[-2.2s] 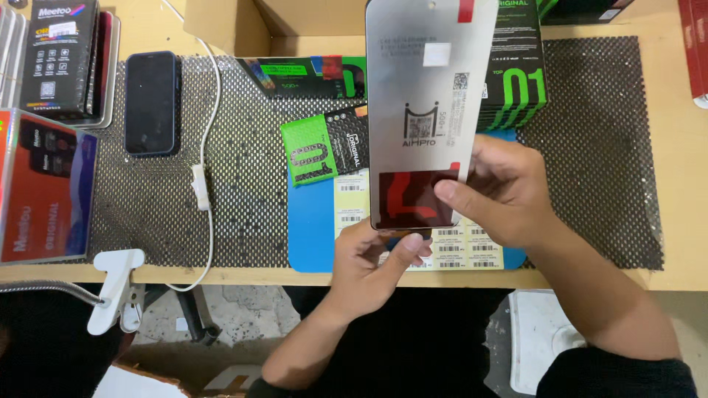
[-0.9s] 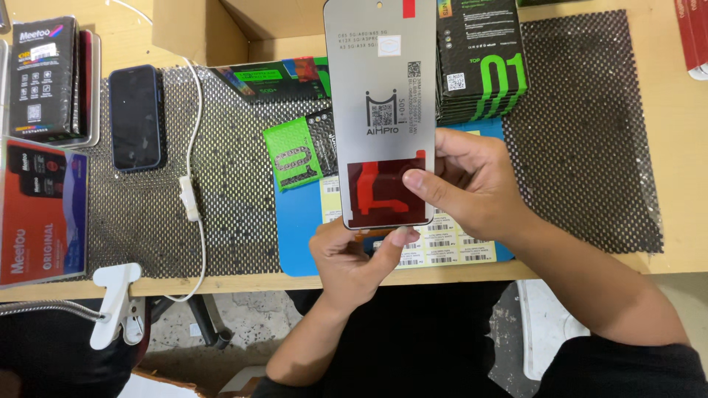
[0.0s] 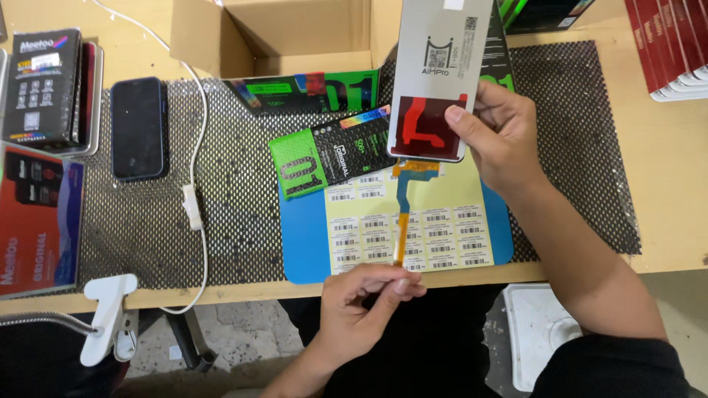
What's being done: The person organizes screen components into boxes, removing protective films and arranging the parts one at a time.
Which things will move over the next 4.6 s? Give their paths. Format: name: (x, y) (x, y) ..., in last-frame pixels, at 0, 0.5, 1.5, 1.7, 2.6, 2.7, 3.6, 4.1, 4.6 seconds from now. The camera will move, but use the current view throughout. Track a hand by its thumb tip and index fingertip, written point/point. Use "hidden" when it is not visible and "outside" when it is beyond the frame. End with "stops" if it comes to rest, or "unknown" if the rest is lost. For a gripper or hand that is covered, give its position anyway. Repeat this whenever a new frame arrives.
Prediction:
phone screen panel with silver back and flex cable: (438, 66) (420, 72) (343, 146) (335, 112) (374, 112) stops
left hand: (407, 294)/(411, 279) (413, 284)/(418, 276) (343, 196)/(345, 173) (347, 173)/(340, 141) (371, 150)/(372, 135) stops
right hand: (450, 117)/(440, 95) (437, 128)/(426, 103) (397, 199)/(378, 168) (432, 169)/(430, 157) (418, 177)/(423, 171) (417, 177)/(422, 171) (427, 174)/(432, 173) (439, 182)/(428, 176) (438, 183)/(428, 169)

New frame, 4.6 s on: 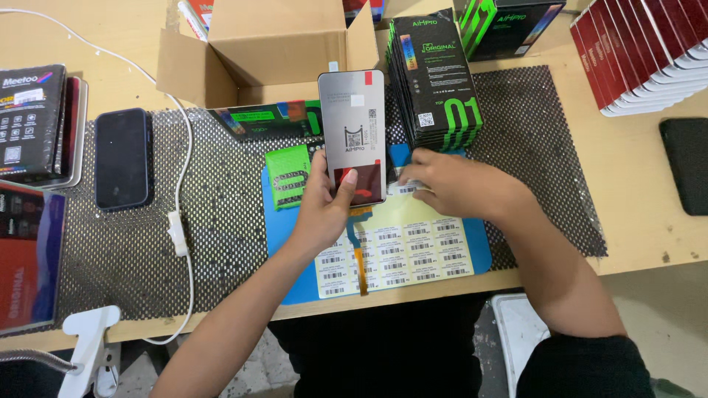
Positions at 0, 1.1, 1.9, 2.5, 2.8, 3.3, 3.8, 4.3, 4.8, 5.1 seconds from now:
phone screen panel with silver back and flex cable: (354, 138) (365, 149) (395, 169) (384, 182) (366, 202) (369, 200) (369, 195) (427, 142) (465, 80) (460, 85)
black and green screen sleeve: (303, 174) (303, 174) (303, 174) (303, 174) (303, 174) (303, 174) (303, 174) (333, 187) (340, 187) (321, 185)
small white barcode sticker: (407, 188) (412, 191) (402, 155) (376, 162) (363, 187) (366, 183) (361, 176) (422, 118) (488, 57) (482, 64)
left hand: (353, 173)/(353, 158) (364, 184)/(364, 169) (387, 214)/(390, 202) (387, 211)/(389, 186) (357, 180)/(364, 185) (351, 182)/(361, 196) (321, 171)/(366, 173) (363, 215)/(332, 149) (388, 211)/(336, 138) (379, 200)/(317, 139)
right hand: (418, 201)/(408, 189) (419, 200)/(420, 193) (412, 160)/(416, 130) (391, 169)/(399, 142) (373, 195)/(378, 170) (366, 196)/(362, 167) (398, 194)/(391, 112) (460, 135)/(469, 62) (499, 107)/(578, 57) (491, 112)/(581, 63)

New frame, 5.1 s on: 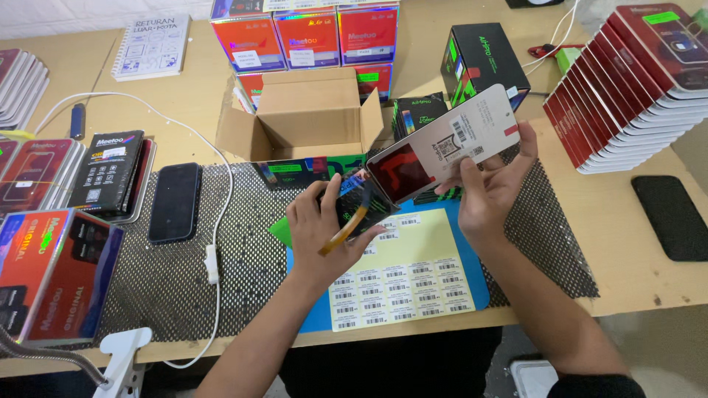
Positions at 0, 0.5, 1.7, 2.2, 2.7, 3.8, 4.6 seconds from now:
phone screen panel with silver back and flex cable: (445, 145) (417, 162) hidden hidden hidden hidden hidden
black and green screen sleeve: (338, 212) (337, 211) (309, 138) (332, 154) (324, 155) (307, 157) (307, 157)
black and green screen sleeve: (420, 112) (420, 112) (420, 112) (420, 112) (451, 128) (359, 195) (350, 208)
left hand: (384, 233)/(337, 181) (381, 230)/(337, 181) (299, 150)/(323, 138) (330, 166)/(334, 154) (332, 173)/(319, 152) (390, 211)/(382, 171) (389, 258)/(368, 188)
right hand: (470, 164)/(531, 129) (441, 184)/(483, 148) (457, 168)/(466, 147) (451, 149)/(457, 130) (466, 143)/(473, 134) (414, 200)/(407, 189) (543, 124)/(523, 137)

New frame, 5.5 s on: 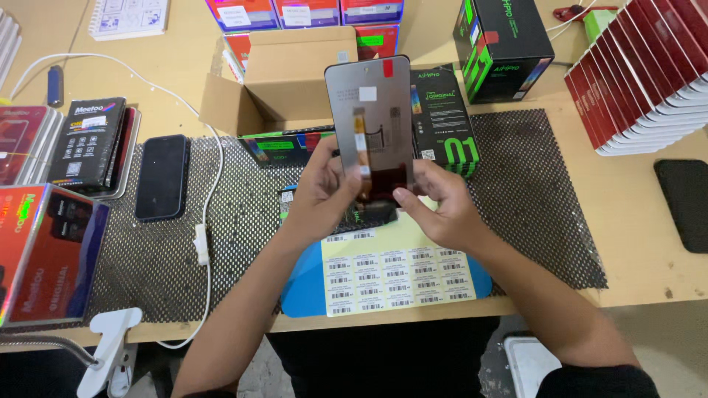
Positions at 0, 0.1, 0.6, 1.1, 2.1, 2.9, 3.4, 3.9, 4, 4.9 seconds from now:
phone screen panel with silver back and flex cable: (373, 133) (376, 136) (425, 112) (425, 112) (419, 113) (418, 118) (490, 77) (502, 60) (482, 68) (387, 146)
left hand: (363, 182)/(363, 149) (380, 197)/(373, 156) (411, 212)/(428, 211) (383, 218)/(407, 222) (411, 214)/(416, 199) (412, 221)/(413, 202) (408, 216)/(427, 205) (426, 247)/(431, 239) (425, 254)/(429, 242) (396, 218)/(415, 235)
right hand: (393, 197)/(385, 178) (398, 197)/(392, 180) (435, 183)/(431, 163) (436, 183)/(431, 162) (423, 187)/(421, 165) (420, 191)/(419, 170) (480, 159)/(482, 142) (497, 120)/(494, 102) (479, 130)/(477, 114) (414, 188)/(399, 180)

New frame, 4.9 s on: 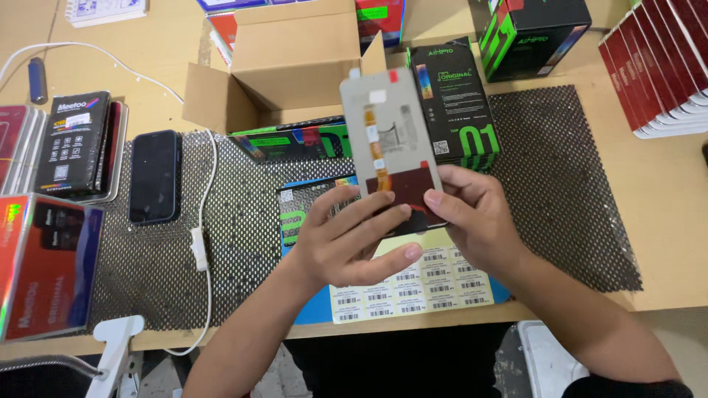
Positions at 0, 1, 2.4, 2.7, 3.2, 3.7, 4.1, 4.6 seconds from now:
phone screen panel with silver back and flex cable: (391, 149) (368, 128) (390, 95) (396, 130) (352, 161) (337, 159) (379, 158) (382, 197)
clear protective film with green logo: hidden (371, 129) (437, 185) (429, 194) (354, 231) (341, 232) (383, 167) (389, 181)
left hand: (403, 237)/(425, 262) (297, 157)/(302, 161) (368, 205)/(341, 133) (346, 216)/(345, 172) (295, 223)/(295, 170) (284, 234)/(287, 132) (328, 198)/(339, 182) (319, 169)/(338, 194)
right hand: (424, 197)/(406, 185) (446, 156)/(442, 142) (547, 146)/(543, 140) (520, 195)/(526, 174) (459, 254)/(458, 251) (438, 251)/(439, 250) (472, 162)/(473, 167) (493, 170)/(487, 174)

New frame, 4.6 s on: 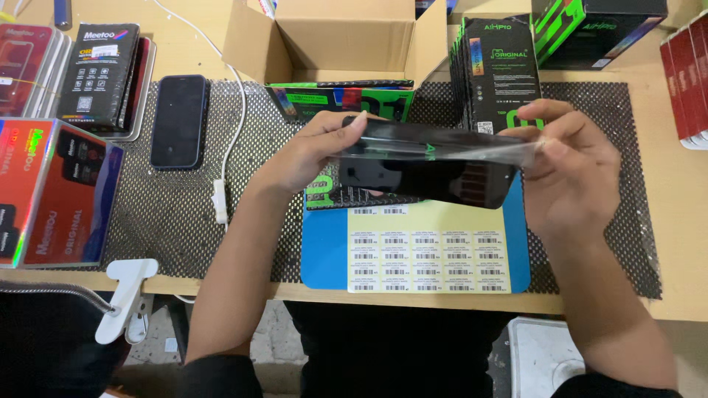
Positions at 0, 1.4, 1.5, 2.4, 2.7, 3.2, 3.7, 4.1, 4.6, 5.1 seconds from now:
phone screen panel with silver back and flex cable: (426, 166) (438, 91) (437, 78) (475, 94) (477, 102) (459, 103) (502, 165) (495, 208) (452, 116) (453, 124)
clear protective film with green logo: (437, 149) (439, 91) (439, 79) (475, 94) (477, 102) (459, 103) (479, 161) (495, 208) (452, 116) (453, 124)
left hand: (366, 127)/(379, 157) (359, 107)/(381, 134) (356, 107)/(388, 117) (398, 140)/(429, 108) (396, 139)/(425, 114) (370, 126)/(396, 116) (424, 157)/(454, 161) (464, 222)/(489, 225) (417, 157)/(420, 164) (419, 163)/(423, 174)
right hand: (551, 151)/(543, 156) (587, 104)/(578, 111) (578, 110)/(572, 109) (480, 158)/(471, 109) (534, 144)/(545, 59) (543, 110)/(586, 69) (580, 150)/(571, 141) (557, 189)/(528, 178) (480, 162)/(474, 117) (469, 148)/(460, 146)

